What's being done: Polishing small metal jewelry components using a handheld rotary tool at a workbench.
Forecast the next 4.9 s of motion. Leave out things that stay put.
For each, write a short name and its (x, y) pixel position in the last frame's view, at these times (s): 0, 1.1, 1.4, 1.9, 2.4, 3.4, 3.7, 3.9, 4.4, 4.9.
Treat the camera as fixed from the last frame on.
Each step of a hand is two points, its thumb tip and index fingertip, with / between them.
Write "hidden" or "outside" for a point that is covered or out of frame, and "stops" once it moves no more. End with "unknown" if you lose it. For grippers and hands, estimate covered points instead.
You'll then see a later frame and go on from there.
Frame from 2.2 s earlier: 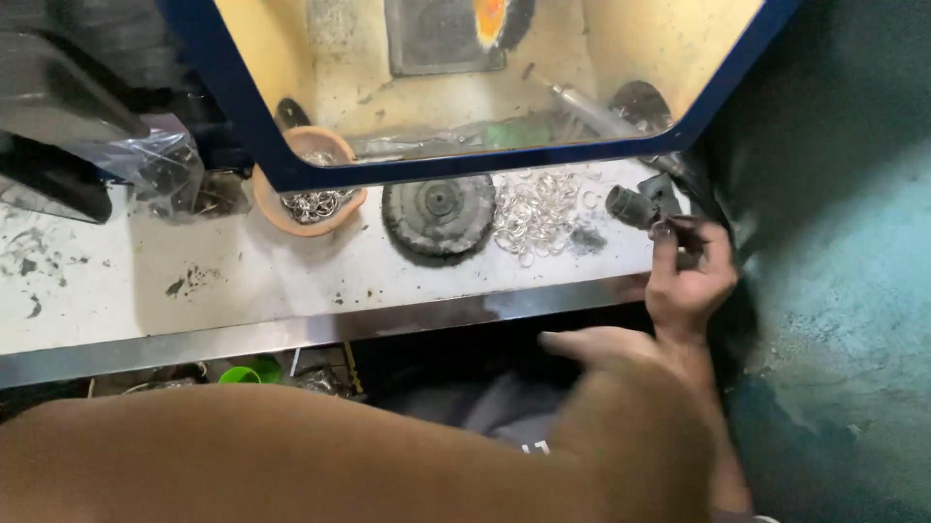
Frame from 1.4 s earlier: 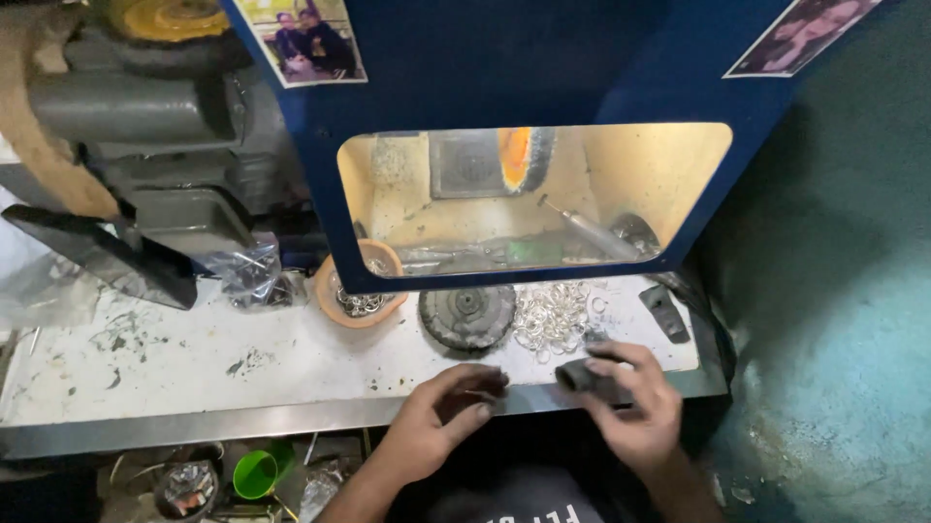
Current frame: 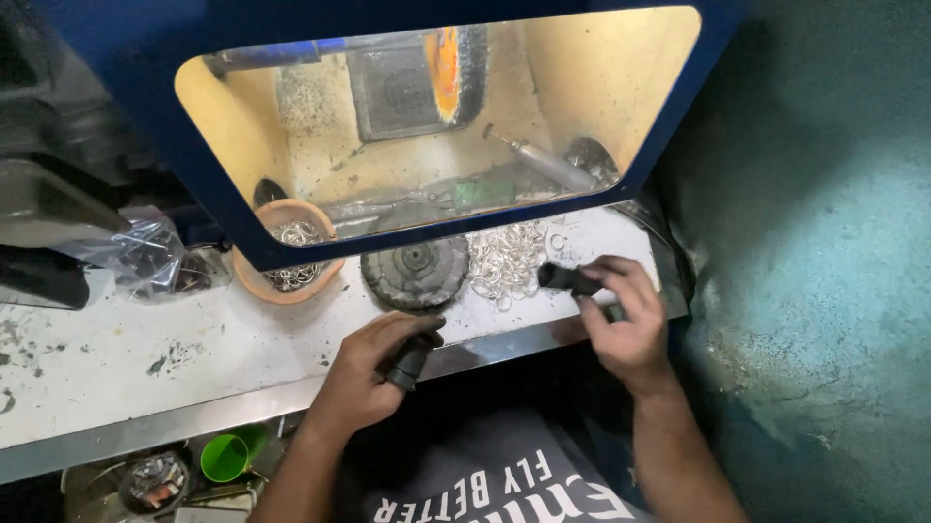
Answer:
left hand: (418, 356)/(441, 324) (482, 449)/(502, 401) (490, 455)/(494, 400) (424, 357)/(424, 335) (421, 332)/(404, 295) (424, 329)/(420, 301) stops
right hand: (577, 292)/(585, 272) (475, 395)/(472, 363) (487, 355)/(472, 361) (563, 239)/(572, 220) (565, 231)/(566, 227) (559, 231)/(563, 214) (560, 233)/(564, 224) (561, 231)/(562, 230) (502, 293)/(501, 262) (520, 257)/(515, 243)

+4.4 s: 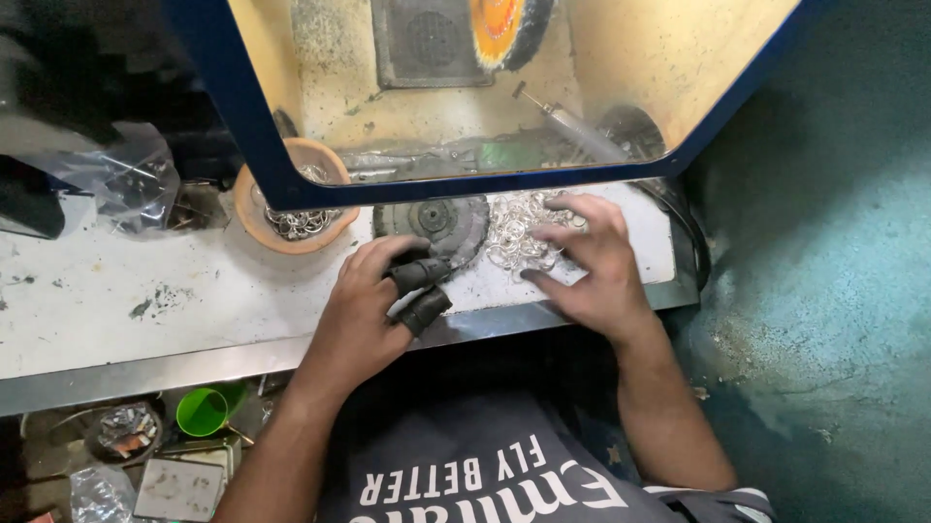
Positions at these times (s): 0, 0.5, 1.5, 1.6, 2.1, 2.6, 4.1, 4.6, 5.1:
grey handheld rotary tool: (589, 137) (589, 137) (589, 137) (589, 137) (589, 137) (589, 137) (589, 137) (584, 134) (622, 180)
small silver ring: hidden hidden hidden hidden (495, 255) (462, 256) stops
left hand: (443, 297)/(440, 270) (444, 299)/(440, 272) (442, 302)/(437, 271) (442, 301)/(432, 259) (442, 294)/(437, 260) (454, 301)/(439, 263) (471, 279)/(446, 255) (470, 278)/(448, 254) (473, 282)/(465, 249)
right hand: (522, 266)/(527, 233) (539, 232)/(538, 216) (533, 257)/(538, 247) (533, 257)/(539, 246) (494, 264)/(501, 251) (494, 257)/(477, 257) (501, 220)/(511, 196) (588, 148)/(594, 114) (613, 198)/(639, 166)

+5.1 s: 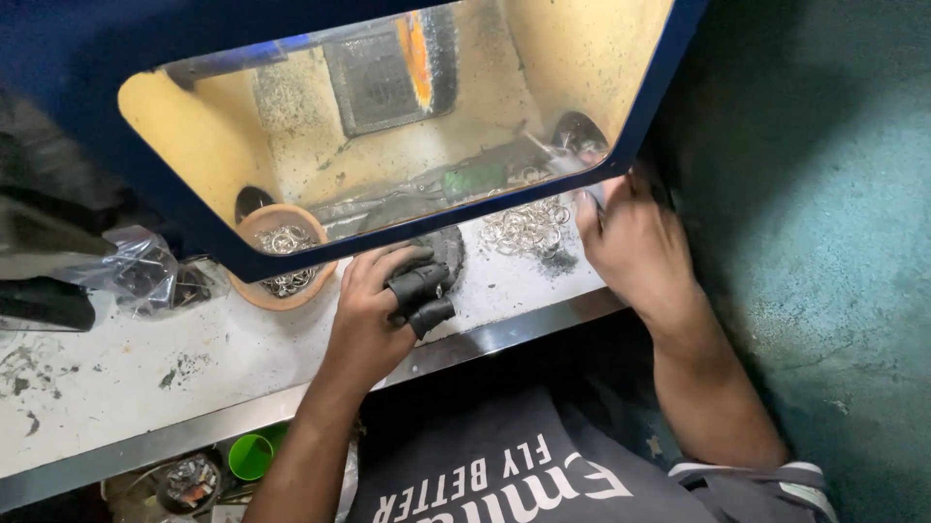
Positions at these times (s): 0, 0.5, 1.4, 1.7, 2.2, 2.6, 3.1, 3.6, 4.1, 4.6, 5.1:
grey handheld rotary tool: (585, 182) (569, 193) (547, 187) (596, 210) (467, 268) (489, 240) (485, 238) (511, 229) (509, 234) (509, 230) (480, 243)
pile of silver rings: (527, 225) (527, 225) (527, 225) (527, 225) (527, 225) (546, 215) (568, 209) (580, 199) (578, 206) stops
left hand: (454, 306)/(440, 277) (472, 273)/(461, 263) (493, 277)/(486, 259) (483, 291)/(462, 269) (450, 296)/(432, 266) (445, 296)/(431, 266) (449, 298)/(433, 270) (450, 301)/(436, 274) (455, 297)/(437, 271) (457, 300)/(436, 278) (453, 300)/(427, 285)
right hand: (578, 201)/(599, 165) (563, 210)/(574, 193) (554, 210)/(536, 169) (585, 230)/(599, 186) (458, 290)/(467, 239) (486, 256)/(498, 216) (479, 257)/(497, 219) (502, 244)/(513, 198) (508, 249)/(525, 216) (504, 243)/(515, 214) (459, 288)/(492, 221)

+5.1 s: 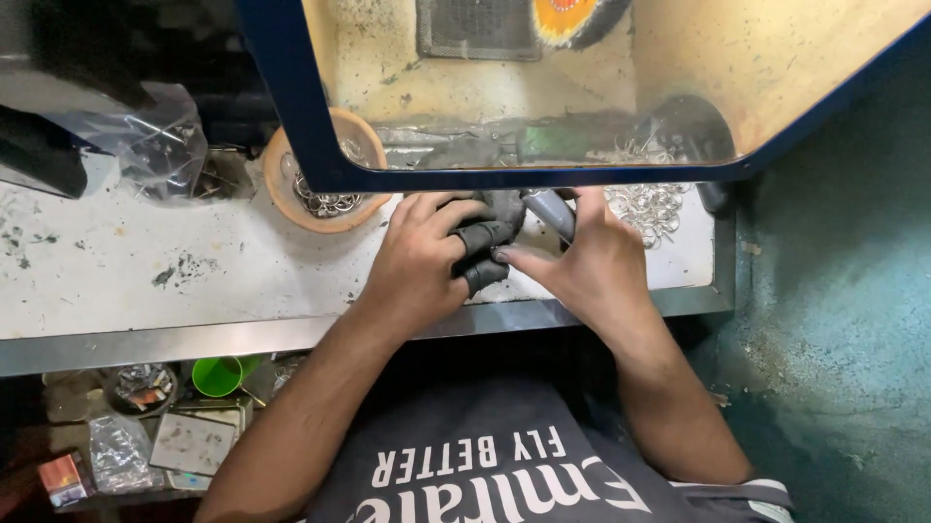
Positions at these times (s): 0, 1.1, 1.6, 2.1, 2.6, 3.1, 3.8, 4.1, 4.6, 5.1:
grey handheld rotary tool: (554, 215) (559, 257) stops
right hand: (513, 257)/(570, 194) (522, 262)/(547, 240) stops

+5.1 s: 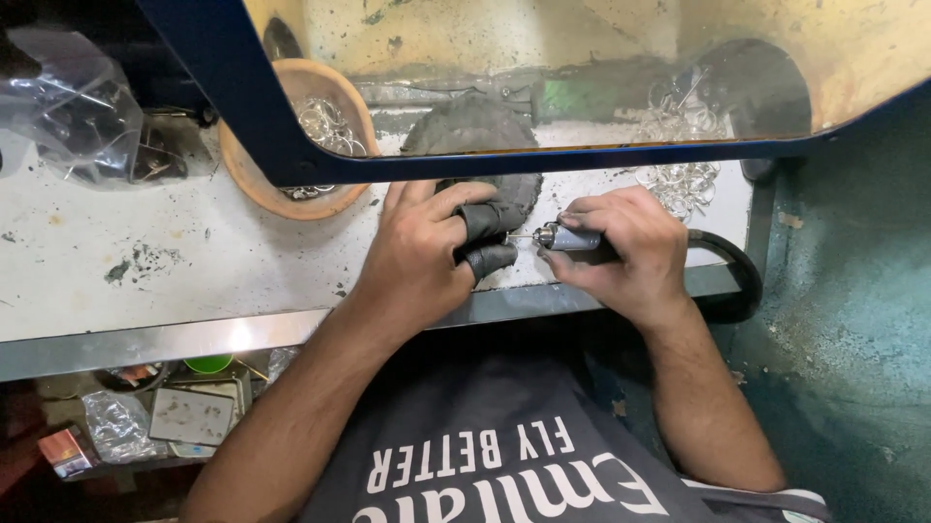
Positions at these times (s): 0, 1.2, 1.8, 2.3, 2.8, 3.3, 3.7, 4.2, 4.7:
grey handheld rotary tool: (579, 240) (580, 241) (582, 239) (597, 249) (638, 239) (643, 239) (750, 246) (714, 240) (694, 217)
small silver ring: (508, 238) (506, 239) (508, 239) (506, 242) (511, 233) (261, 265) hidden hidden hidden
left hand: (515, 256)/(500, 229) (518, 257)/(493, 233) (516, 257)/(491, 234) (522, 260)/(498, 228) (511, 245)/(486, 222) (335, 224)/(274, 203) (375, 295)/(326, 253) (493, 303)/(482, 268) (494, 305)/(483, 268)
right hand: (540, 246)/(566, 224) (543, 249)/(566, 223) (546, 247)/(570, 225) (563, 247)/(585, 229) (603, 239)/(647, 222) (613, 235)/(648, 222) (728, 247)/(759, 223) (685, 229)/(713, 211) (669, 223)/(695, 188)

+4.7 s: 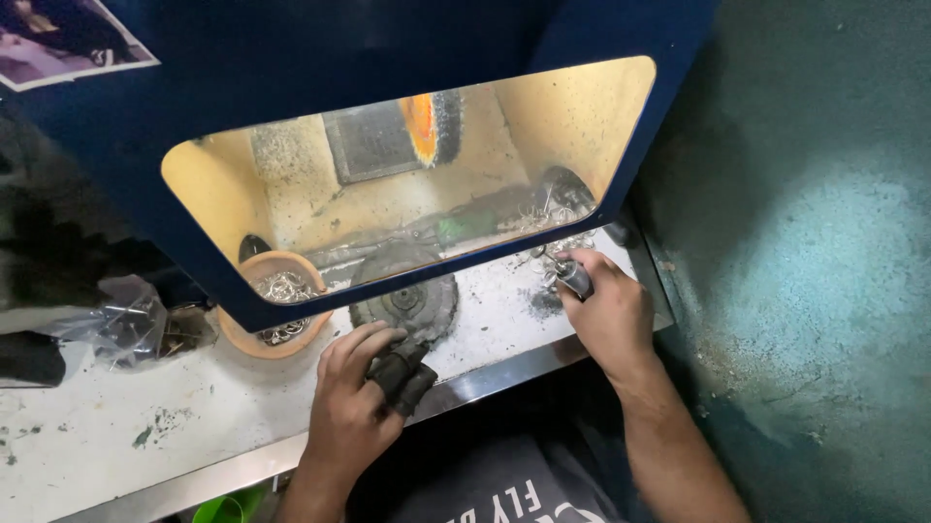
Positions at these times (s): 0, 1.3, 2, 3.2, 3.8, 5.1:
grey handheld rotary tool: (575, 278) (453, 299) (514, 282) (494, 321) (482, 320) (487, 314)
left hand: (427, 380)/(409, 353) (410, 357)/(409, 330) (441, 337)/(421, 324) (426, 334)/(414, 334) (442, 341)/(416, 335) (441, 337)/(420, 327)
right hand: (562, 287)/(564, 257) (438, 321)/(446, 280) (493, 287)/(513, 262) (470, 332)/(485, 309) (458, 333)/(473, 310) (462, 328)/(479, 306)

